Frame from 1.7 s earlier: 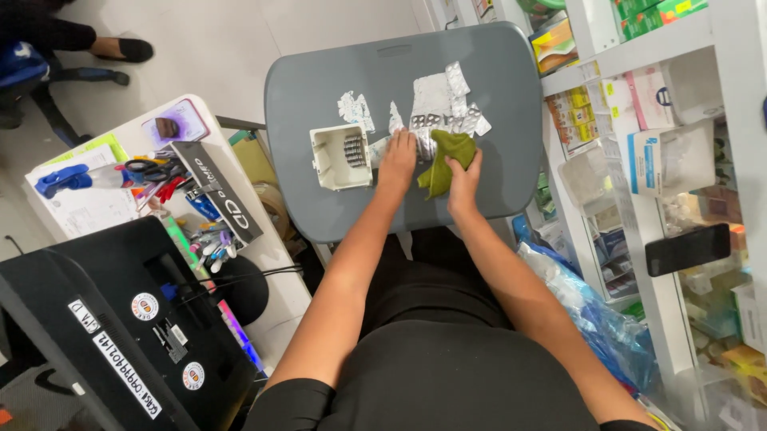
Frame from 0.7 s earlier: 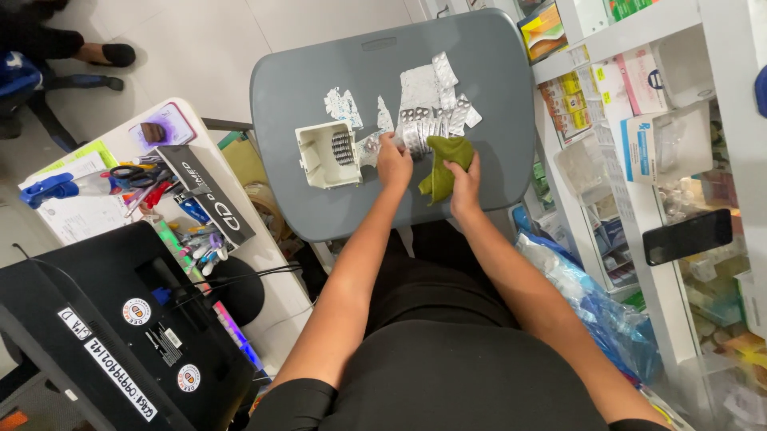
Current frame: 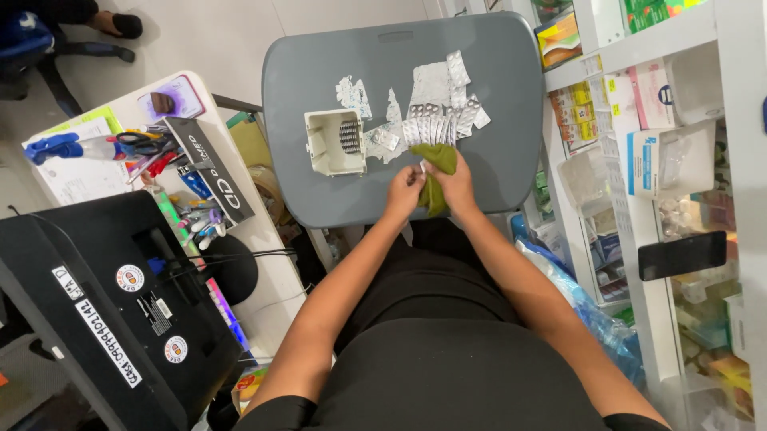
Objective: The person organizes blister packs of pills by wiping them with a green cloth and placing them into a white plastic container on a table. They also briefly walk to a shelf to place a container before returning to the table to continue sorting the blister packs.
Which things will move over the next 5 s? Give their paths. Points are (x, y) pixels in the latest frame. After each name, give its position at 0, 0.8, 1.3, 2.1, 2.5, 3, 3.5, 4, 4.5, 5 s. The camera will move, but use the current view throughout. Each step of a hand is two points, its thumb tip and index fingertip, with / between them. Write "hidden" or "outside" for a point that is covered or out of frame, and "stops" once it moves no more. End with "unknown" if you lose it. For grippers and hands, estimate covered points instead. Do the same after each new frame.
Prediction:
green cloth: (436, 171) (409, 175) (374, 177) (384, 166) (394, 166) (446, 162) (457, 162) (430, 158) (399, 154) (385, 167)
silver blister pack: (421, 170) (394, 184) (364, 194) (335, 135) (336, 135) hidden hidden hidden hidden hidden
silver blister pack: hidden hidden hidden hidden hidden hidden (412, 124) (411, 164) (391, 168) (373, 168)
left hand: (423, 174)/(423, 172) (397, 179)/(393, 172) (366, 185)/(360, 170) (334, 143)/(333, 138) (344, 157)/(330, 128) (353, 149)/(354, 128) (422, 142)/(409, 117) (424, 167)/(427, 153) (395, 175)/(393, 156) (375, 185)/(368, 165)
right hand: (419, 167)/(433, 150) (403, 179)/(410, 156) (364, 180)/(375, 159) (379, 162)/(395, 141) (392, 161)/(405, 144) (447, 152)/(462, 144) (457, 154)/(473, 142) (429, 163)/(433, 124) (398, 148)/(408, 134) (369, 160)/(384, 148)

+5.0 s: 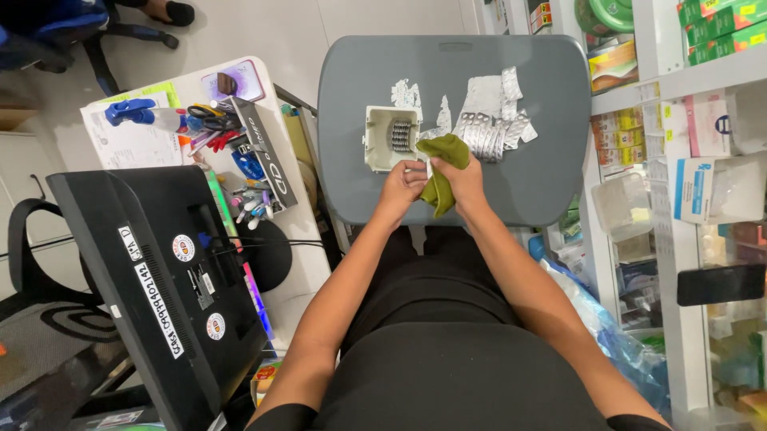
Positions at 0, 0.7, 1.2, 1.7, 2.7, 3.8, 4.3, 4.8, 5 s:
green cloth: (442, 168) (429, 175) (442, 164) (489, 166) (541, 170) (497, 164) (500, 155) (465, 171) (450, 170)
silver blister pack: (427, 169) (411, 189) (380, 149) (392, 131) hidden hidden hidden hidden hidden
silver blister pack: hidden hidden hidden hidden hidden (481, 161) (470, 173) (448, 178) (437, 180)
left hand: (426, 186)/(422, 165) (407, 191)/(406, 179) (372, 159)/(373, 153) (385, 144)/(389, 134) (460, 145)/(462, 137) (480, 172)/(477, 161) (467, 177)/(463, 165) (441, 176)/(432, 164) (430, 177)/(425, 169)
right hand: (429, 160)/(442, 150) (412, 169)/(423, 154) (428, 155)/(445, 141) (490, 152)/(508, 147) (557, 154)/(547, 151) (490, 153)/(497, 146) (489, 148)/(496, 142) (440, 171)/(452, 159) (426, 172)/(437, 159)

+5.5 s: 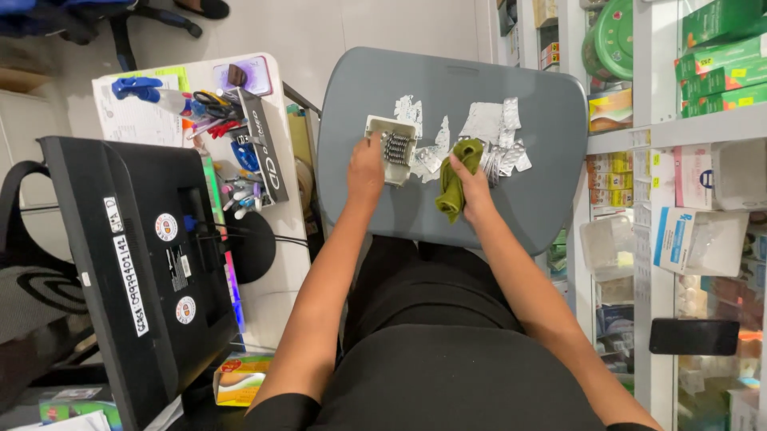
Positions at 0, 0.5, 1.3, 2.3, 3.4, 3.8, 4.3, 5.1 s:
green cloth: (458, 175) (466, 186) (517, 183) (522, 182) (446, 192) (434, 202) (424, 203) (411, 196)
silver blister pack: (381, 142) (392, 139) (397, 137) hidden hidden hidden hidden hidden
silver blister pack: hidden hidden hidden (464, 158) (432, 185) (426, 186) (413, 194) (398, 181)
left hand: (374, 152)/(379, 143) (386, 153)/(385, 133) (394, 158)/(393, 125) (467, 170)/(458, 154) (433, 184)/(429, 178) (426, 184)/(422, 181) (415, 187)/(414, 184) (400, 176)/(401, 172)
right hand: (446, 158)/(453, 156) (455, 167)/(468, 163) (521, 173)/(541, 168) (524, 175)/(543, 162) (431, 179)/(439, 164) (431, 176)/(439, 178) (406, 193)/(431, 184) (400, 183)/(420, 167)

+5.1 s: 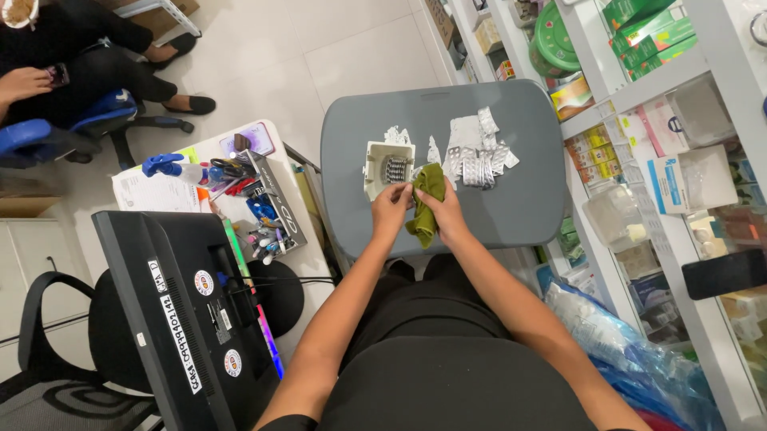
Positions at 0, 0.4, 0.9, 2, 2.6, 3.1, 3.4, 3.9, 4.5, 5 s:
green cloth: (425, 201) (442, 197) (469, 207) (510, 197) (486, 170) (460, 174) (444, 184) (431, 194) (448, 194) (464, 196)
silver blister pack: (410, 192) (390, 165) (390, 162) hidden hidden hidden hidden hidden hidden hidden
silver blister pack: hidden hidden hidden (476, 164) (467, 184) (430, 176) (425, 191) (410, 199) (388, 160) (387, 164)
left hand: (410, 186)/(410, 184) (391, 171)/(386, 169) (396, 179)/(384, 157) (478, 177)/(472, 155) (470, 185)/(468, 174) (433, 187)/(429, 177) (429, 196)/(425, 189) (408, 199)/(405, 192) (381, 169)/(383, 163) (391, 182)/(382, 157)
right hand: (413, 190)/(426, 174) (432, 185)/(444, 174) (462, 193)/(479, 186) (510, 178)/(519, 177) (475, 161)/(490, 154) (439, 162)/(457, 151) (427, 182)/(436, 181) (414, 189)/(425, 186) (433, 183)/(444, 179) (451, 186)/(462, 184)

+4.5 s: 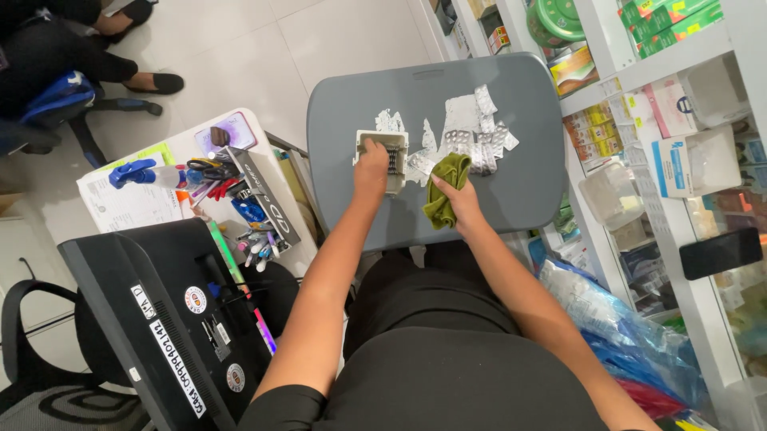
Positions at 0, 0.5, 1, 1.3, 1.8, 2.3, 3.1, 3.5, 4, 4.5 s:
green cloth: (446, 188) (462, 189) (489, 184) (497, 181) (506, 172) (513, 167) (546, 245) (550, 256) (558, 249) (615, 248)
silver blister pack: hidden hidden hidden hidden (465, 167) (477, 174) (520, 229) (535, 234) (549, 220) (628, 228)
left hand: (372, 159)/(374, 153) (384, 173)/(372, 147) (386, 160)/(383, 139) (462, 162)/(456, 155) (473, 174)/(464, 163) (478, 192)/(472, 172) (514, 244)/(514, 217) (532, 231)/(526, 227) (566, 242)/(554, 212) (626, 242)/(643, 226)
right hand: (431, 178)/(442, 171) (449, 179)/(459, 175) (480, 172)/(496, 167) (492, 167)/(508, 162) (508, 159)/(511, 155) (507, 160)/(517, 155) (529, 238)/(534, 230) (546, 232)/(541, 238) (621, 234)/(588, 242) (660, 258)/(681, 279)

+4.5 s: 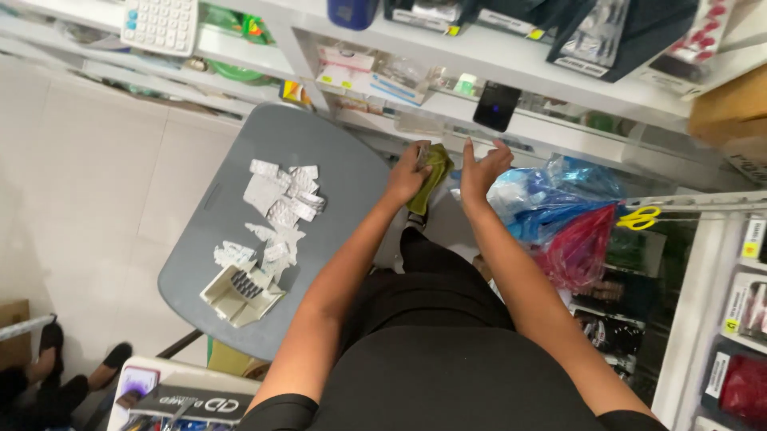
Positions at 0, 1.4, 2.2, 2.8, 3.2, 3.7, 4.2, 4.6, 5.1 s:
green cloth: (430, 175) (463, 157) (415, 168) (353, 194) (289, 255) (268, 277) (282, 263) (312, 242) (328, 240)
silver blister pack: (421, 153) (448, 136) (380, 166) (332, 188) (275, 266) (215, 296) (225, 290) hidden hidden
silver blister pack: hidden hidden hidden hidden hidden hidden hidden (272, 247) (291, 255)
left hand: (430, 164)/(428, 141) (472, 139)/(450, 125) (422, 196)/(428, 190) (340, 194)/(326, 195) (274, 270)/(273, 266) (214, 301)/(213, 299) (238, 298)/(214, 291) (266, 257)/(267, 250) (302, 253)/(290, 257)
right hand: (468, 143)/(495, 141) (488, 124)/(510, 100) (400, 161)/(414, 148) (331, 202)/(334, 191) (276, 275)/(276, 252) (256, 290)/(257, 268) (266, 272)/(274, 250) (292, 247)/(305, 227) (310, 242)/(324, 221)

